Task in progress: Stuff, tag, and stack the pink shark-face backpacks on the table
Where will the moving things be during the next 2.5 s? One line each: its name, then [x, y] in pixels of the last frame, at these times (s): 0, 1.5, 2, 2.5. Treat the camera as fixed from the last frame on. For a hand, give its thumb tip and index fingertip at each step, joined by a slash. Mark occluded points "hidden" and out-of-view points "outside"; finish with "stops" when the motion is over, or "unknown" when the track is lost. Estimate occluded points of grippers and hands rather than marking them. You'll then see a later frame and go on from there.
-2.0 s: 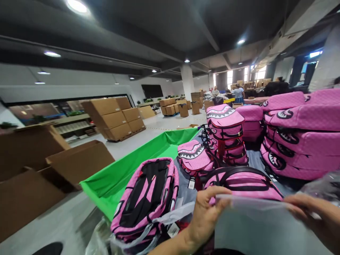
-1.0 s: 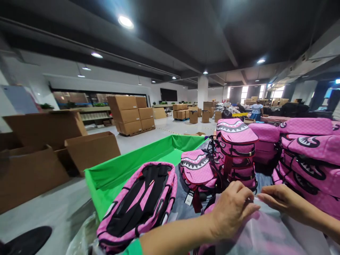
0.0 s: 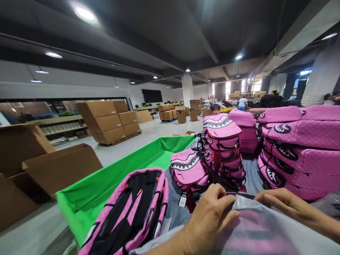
pink shark-face backpack: [255, 230] outside outside outside
translucent white wrapping sheet: [263, 227] outside outside outside
left hand: [239, 215]/[239, 203] outside outside outside

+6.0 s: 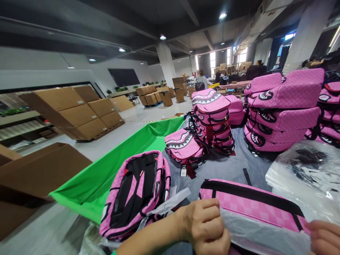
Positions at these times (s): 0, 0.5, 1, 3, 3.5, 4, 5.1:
pink shark-face backpack: [252, 220] [252, 220] [259, 214] hidden hidden [254, 213] [267, 242]
translucent white wrapping sheet: [263, 236] [264, 232] [281, 200] hidden hidden [238, 174] [260, 203]
left hand: [227, 233]/[212, 237] [220, 222]/[215, 213] [251, 192]/[252, 191] unknown

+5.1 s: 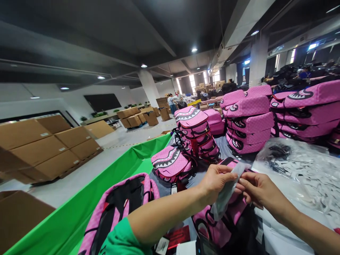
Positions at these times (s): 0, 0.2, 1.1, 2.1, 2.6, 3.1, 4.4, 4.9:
pink shark-face backpack: [231, 216] [231, 216] [228, 202] [230, 200] [231, 202] [224, 193] [214, 184] [216, 181]
translucent white wrapping sheet: [227, 190] [229, 189] [225, 183] [235, 164] [229, 184] [217, 164] [206, 156] [206, 156]
left hand: [246, 176]/[242, 177] [248, 174]/[242, 176] [238, 172]/[222, 158] [233, 171]/[237, 175] [225, 197]/[221, 199] [207, 186]/[209, 176] [202, 168]/[196, 156] [203, 161]/[197, 158]
right hand: [235, 177]/[238, 188] [229, 176]/[233, 182] [245, 180]/[241, 182] unknown

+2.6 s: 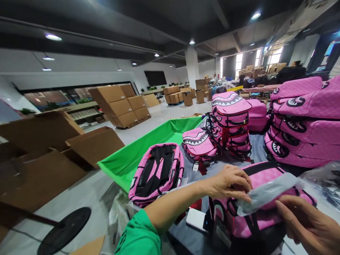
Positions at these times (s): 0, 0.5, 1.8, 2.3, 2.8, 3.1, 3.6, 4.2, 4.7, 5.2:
pink shark-face backpack: [258, 209] [250, 195] [240, 181] [243, 179] stops
translucent white wrapping sheet: [267, 193] [254, 164] [241, 150] stops
translucent white wrapping sheet: outside outside outside outside outside outside [254, 235] [224, 194] [227, 194] [239, 196]
left hand: [259, 204]/[250, 201] [234, 181]/[239, 172] [234, 161]/[229, 147] [235, 155]/[229, 149] outside outside [234, 197]/[230, 197] [234, 201]/[237, 200] [234, 175]/[228, 166] [229, 166]/[228, 169]

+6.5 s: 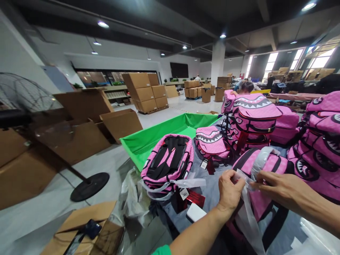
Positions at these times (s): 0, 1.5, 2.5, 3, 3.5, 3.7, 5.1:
translucent white wrapping sheet: [248, 212] [259, 211] [239, 195] [240, 197] [241, 199] [250, 214] [243, 204]
left hand: [242, 180]/[239, 183] [259, 179]/[257, 186] [263, 194]/[252, 194] unknown

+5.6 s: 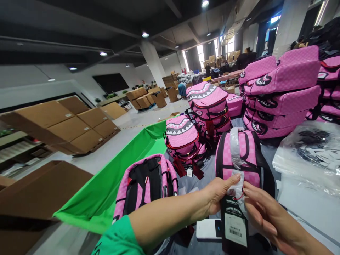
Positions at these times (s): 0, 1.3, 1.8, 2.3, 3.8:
pink shark-face backpack: [242, 174] [239, 172] [255, 167] [248, 176] [248, 176]
translucent white wrapping sheet: [238, 190] [282, 189] stops
left hand: [242, 173]/[240, 190] [234, 137]/[243, 133] [257, 196]/[255, 194] outside/[266, 249] unknown

